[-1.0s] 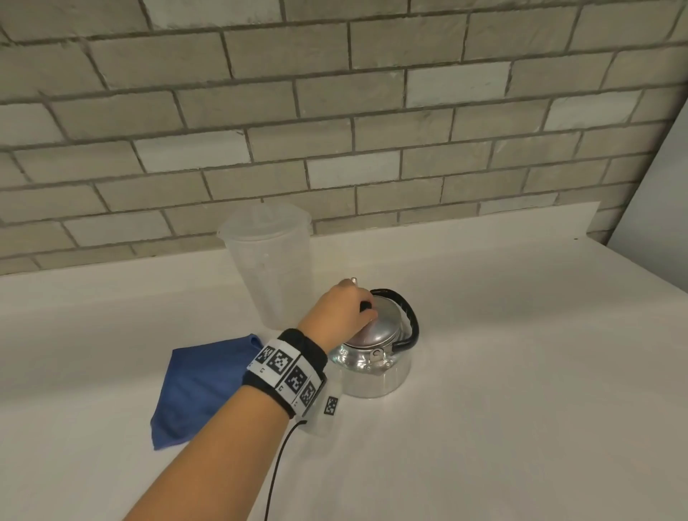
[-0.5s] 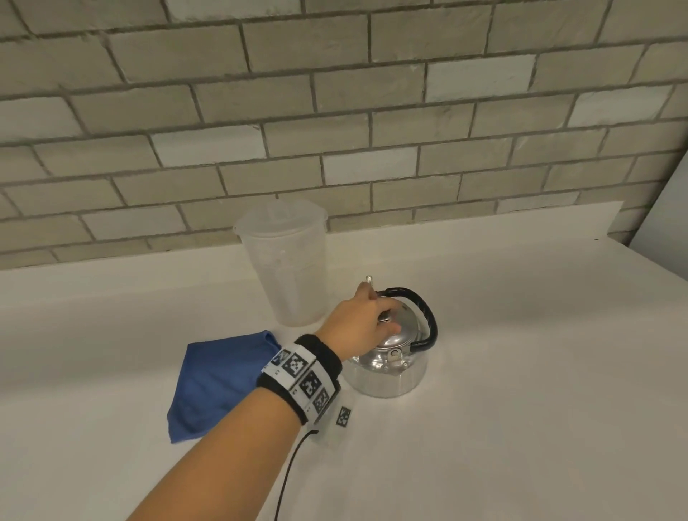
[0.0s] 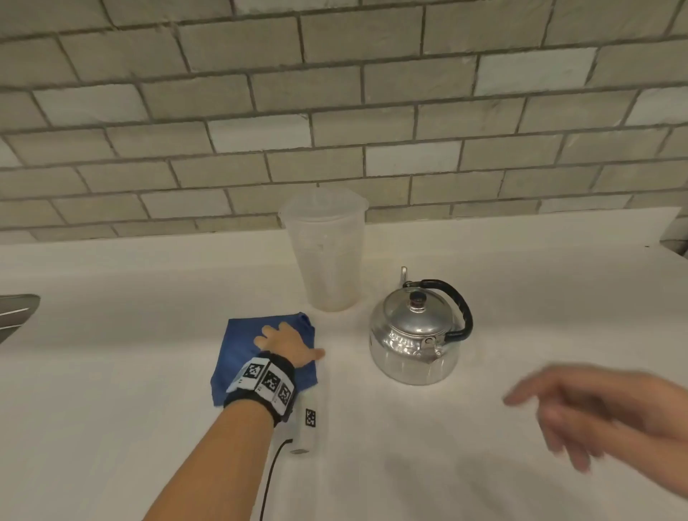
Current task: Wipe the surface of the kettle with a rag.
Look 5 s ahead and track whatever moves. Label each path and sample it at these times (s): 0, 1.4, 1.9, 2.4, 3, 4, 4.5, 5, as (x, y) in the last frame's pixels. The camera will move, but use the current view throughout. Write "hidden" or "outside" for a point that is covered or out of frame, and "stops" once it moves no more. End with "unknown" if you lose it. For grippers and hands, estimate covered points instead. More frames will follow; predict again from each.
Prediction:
metal kettle lid with black knob: (417, 310) (414, 312) (415, 326) (413, 328) (396, 335) (382, 314) (359, 319) hidden
silver kettle with black handle: (415, 338) (423, 338) (417, 354) (417, 359) (400, 367) (394, 347) (374, 345) (386, 325)
blue rag: hidden hidden (346, 364) (345, 375) (331, 391) (346, 373) (368, 389) (421, 413)

